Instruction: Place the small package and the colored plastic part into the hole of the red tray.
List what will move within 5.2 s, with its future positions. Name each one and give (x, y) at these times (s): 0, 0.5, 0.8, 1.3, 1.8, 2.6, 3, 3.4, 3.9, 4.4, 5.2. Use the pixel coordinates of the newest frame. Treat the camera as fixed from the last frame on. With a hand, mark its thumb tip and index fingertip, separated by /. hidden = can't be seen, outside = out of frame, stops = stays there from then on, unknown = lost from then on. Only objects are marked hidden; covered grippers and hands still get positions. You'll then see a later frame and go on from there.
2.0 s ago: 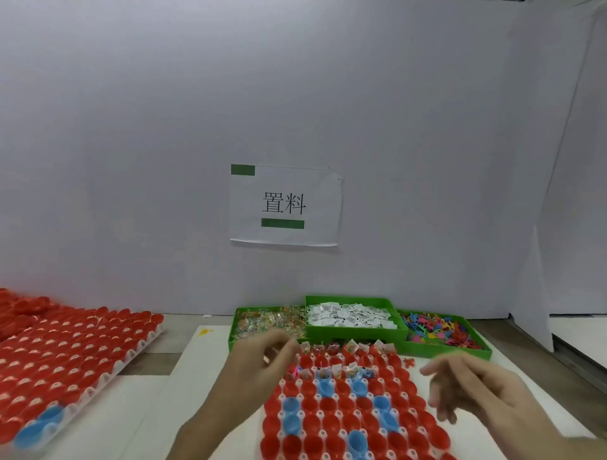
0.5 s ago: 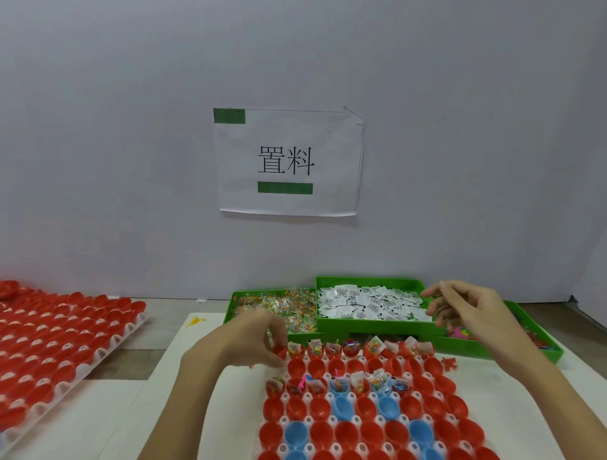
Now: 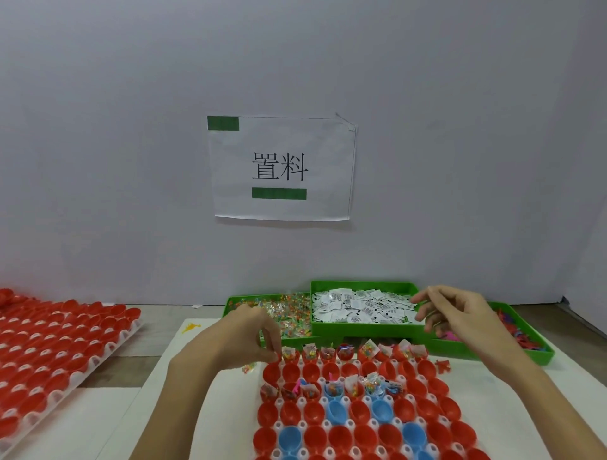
small clear package: hidden hidden (292, 321) (309, 336) (347, 344) (373, 353) (366, 357) (344, 358) (340, 356) (339, 359) (360, 355)
pink plastic part: hidden hidden hidden hidden (450, 330) (405, 334) (370, 350) (342, 354) (338, 352) (337, 355) (359, 350)
white printed paper slip: hidden hidden hidden hidden hidden hidden hidden hidden (357, 316) (362, 312) (367, 344)
left hand: (275, 353)/(281, 353) (290, 324)/(299, 317) (283, 319)/(290, 322) (317, 350)/(316, 335) (346, 350)/(352, 336) (376, 357)/(373, 350) (372, 361)/(364, 350) (351, 360)/(349, 353) (347, 360)/(346, 348) (346, 362)/(346, 348) (366, 359)/(364, 344)
right hand: (429, 290)/(412, 302) (424, 294)/(409, 307) (429, 296)/(413, 308) (458, 318)/(447, 311) (444, 335)/(445, 331) (405, 322)/(396, 317) (365, 341)/(367, 338) (376, 308)/(368, 308) (352, 322)/(359, 319) (359, 318)/(364, 312) (360, 348)/(354, 346)

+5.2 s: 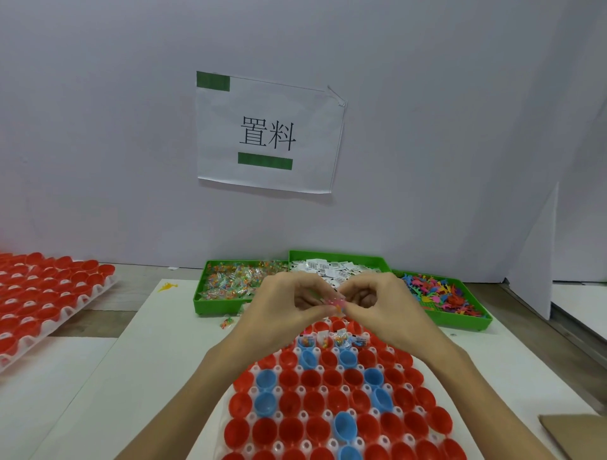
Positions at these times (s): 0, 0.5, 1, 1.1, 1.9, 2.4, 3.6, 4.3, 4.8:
small clear package: (335, 306) (331, 291) (355, 310) (365, 320) (382, 337) (380, 338) stops
pink plastic part: (335, 303) (327, 288) (353, 305) (364, 316) (382, 335) stops
white printed paper slip: (341, 299) (334, 280) (359, 302) (369, 313) hidden hidden hidden hidden hidden
left hand: (340, 310)/(339, 298) (335, 291)/(335, 281) (356, 314)/(352, 295) (367, 325)/(363, 306) (373, 336)/(380, 334) (372, 332)/(379, 330) (278, 268)/(282, 270) (261, 283)/(267, 284) (269, 288)/(270, 287)
right hand: (335, 302)/(330, 300) (339, 287)/(329, 288) (357, 313)/(353, 303) (368, 323)/(362, 313) (378, 342)/(384, 335) (383, 338)/(379, 334) (384, 318)/(379, 319) (395, 305)/(391, 308) (412, 299)/(412, 291)

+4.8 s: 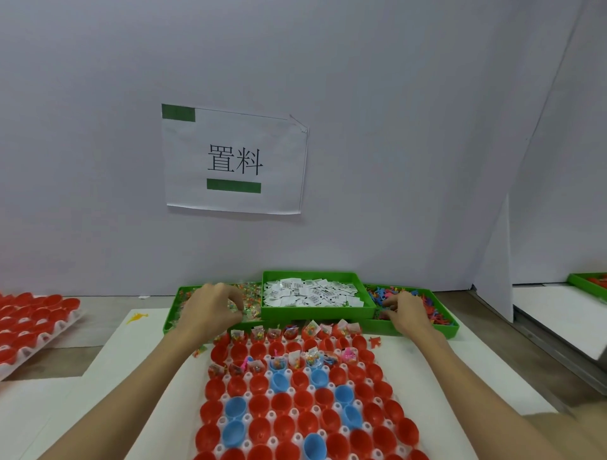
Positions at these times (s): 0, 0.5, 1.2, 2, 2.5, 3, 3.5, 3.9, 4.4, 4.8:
small clear package: (239, 311) (260, 301) (318, 315) (322, 331) (264, 355) (247, 359) (259, 368) (275, 378) (282, 381) (283, 386)
magenta plastic part: hidden (383, 305) (324, 316) (310, 322) (259, 351) (246, 356) (257, 363) (267, 375) (274, 378) (277, 375)
white printed paper slip: hidden hidden hidden hidden hidden (316, 297) (294, 298) (281, 369) (289, 369) (288, 380)
left hand: (240, 312)/(242, 310) (261, 302)/(258, 297) (324, 318)/(327, 298) (325, 334)/(320, 320) (272, 365)/(265, 346) (256, 365)/(253, 349) (265, 373)/(263, 357) (279, 386)/(280, 369) (286, 392)/(278, 367) (288, 401)/(282, 369)
right hand: (384, 312)/(384, 304) (382, 307)/(388, 305) (326, 321)/(324, 307) (320, 331)/(322, 317) (320, 293)/(313, 291) (312, 300)/(322, 295) (291, 302)/(297, 300) (286, 376)/(275, 368) (298, 371)/(293, 376) (293, 377)/(287, 386)

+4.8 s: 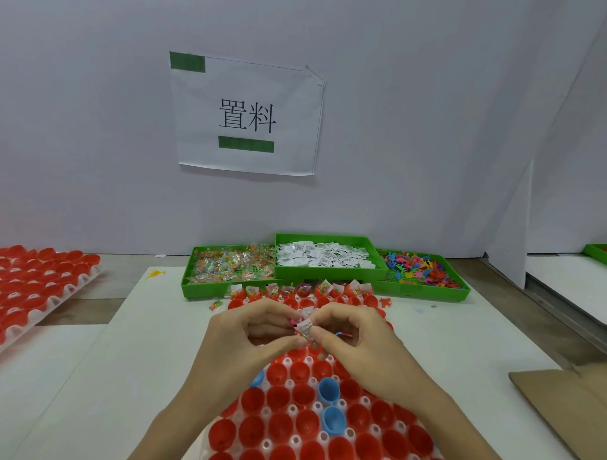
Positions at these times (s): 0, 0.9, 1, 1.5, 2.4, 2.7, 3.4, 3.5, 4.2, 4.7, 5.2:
small clear package: (303, 331) (378, 285) (384, 293) (378, 308) stops
white printed paper slip: (305, 327) (381, 284) (387, 291) (381, 306) hidden hidden hidden hidden hidden hidden hidden
small clear package with orange contents: hidden hidden hidden hidden hidden hidden hidden (231, 274) (231, 262) (262, 293) (288, 326)
red-orange plastic part: hidden hidden hidden hidden hidden hidden hidden hidden hidden (409, 261) (347, 286)
left hand: (307, 345)/(300, 317) (381, 291)/(376, 282) (383, 299)/(381, 290) (374, 311)/(375, 305) (371, 302)/(375, 305) (372, 299)/(371, 300) (224, 270)/(232, 269) (221, 270)/(234, 270) (229, 261)/(228, 267) (254, 292)/(266, 293) (278, 334)/(282, 324)
right hand: (310, 325)/(305, 332) (377, 293)/(379, 285) (383, 300)/(384, 293) (379, 314)/(380, 307) (376, 314)/(379, 311) (379, 307)/(379, 308) (379, 286)/(370, 287) (386, 277)/(378, 277) (397, 279)/(410, 279) (408, 260)/(411, 262) (350, 285)/(346, 272)

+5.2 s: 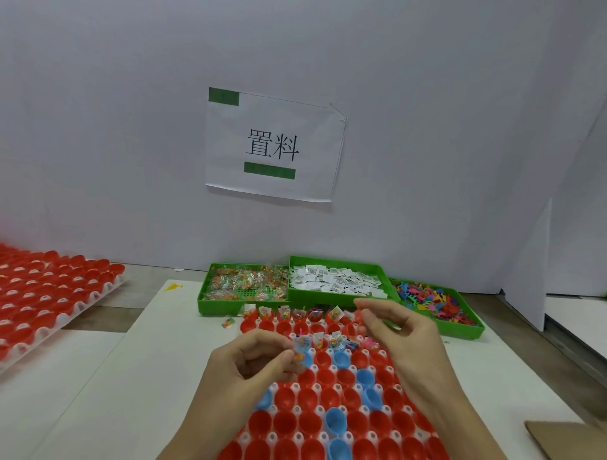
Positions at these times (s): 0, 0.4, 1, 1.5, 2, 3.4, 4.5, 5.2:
small clear package with orange contents: (300, 351) (314, 376) (287, 363) (281, 356) (292, 360) (305, 366) (295, 359) (273, 331)
red-orange plastic part: (359, 316) (311, 363) (285, 351) (279, 346) (289, 352) (304, 357) (295, 353) hidden
white printed paper slip: hidden hidden hidden (318, 278) (307, 342) (304, 353) (296, 345) (274, 325)
left hand: (290, 358)/(294, 349) (310, 378)/(308, 361) (285, 359)/(289, 336) (277, 351)/(283, 340) (286, 358)/(293, 338) (296, 370)/(298, 349) (292, 359)/(293, 353) (277, 347)/(276, 332)
right hand: (363, 315)/(359, 301) (312, 367)/(307, 355) (323, 272)/(318, 269) (317, 280)/(319, 280) (312, 337)/(310, 334) (306, 353)/(300, 343) (303, 354)/(300, 343) (282, 323)/(276, 323)

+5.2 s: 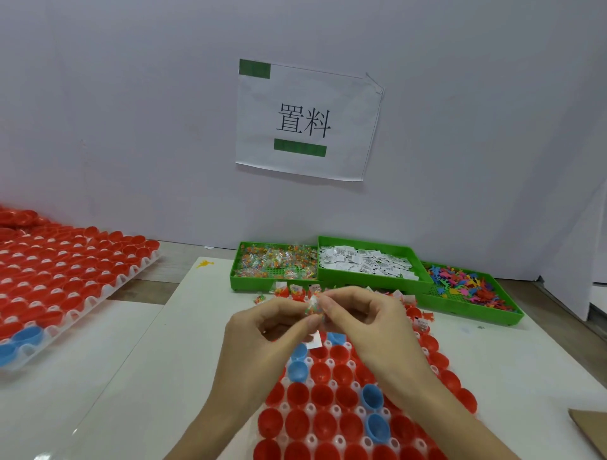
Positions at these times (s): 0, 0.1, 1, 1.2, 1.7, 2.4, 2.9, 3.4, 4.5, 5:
small clear package with orange contents: (314, 306) (303, 298) (271, 298) (271, 299) (272, 310) (277, 327) (276, 342) (277, 344) (276, 350) (276, 350)
white printed paper slip: (315, 301) (304, 294) (270, 295) (269, 297) (270, 309) (276, 326) (277, 340) hidden hidden hidden
white paper slip: (314, 340) (314, 340) (314, 340) (290, 337) (337, 256) hidden hidden hidden hidden hidden
left hand: (319, 322)/(317, 308) (306, 315)/(302, 296) (278, 302)/(273, 290) (278, 300)/(271, 291) (278, 314)/(273, 307) (279, 336)/(281, 324) (277, 348)/(284, 338) (276, 341)/(287, 333) (274, 339)/(280, 339) (278, 341)/(284, 340)
right hand: (323, 299)/(316, 298) (309, 291)/(304, 291) (305, 319)/(302, 306) (293, 335)/(289, 318) (337, 261)/(339, 252) (293, 320)/(286, 310) (280, 343)/(280, 336) (285, 347)/(282, 335) (284, 327)/(280, 330) (399, 297)/(384, 300)

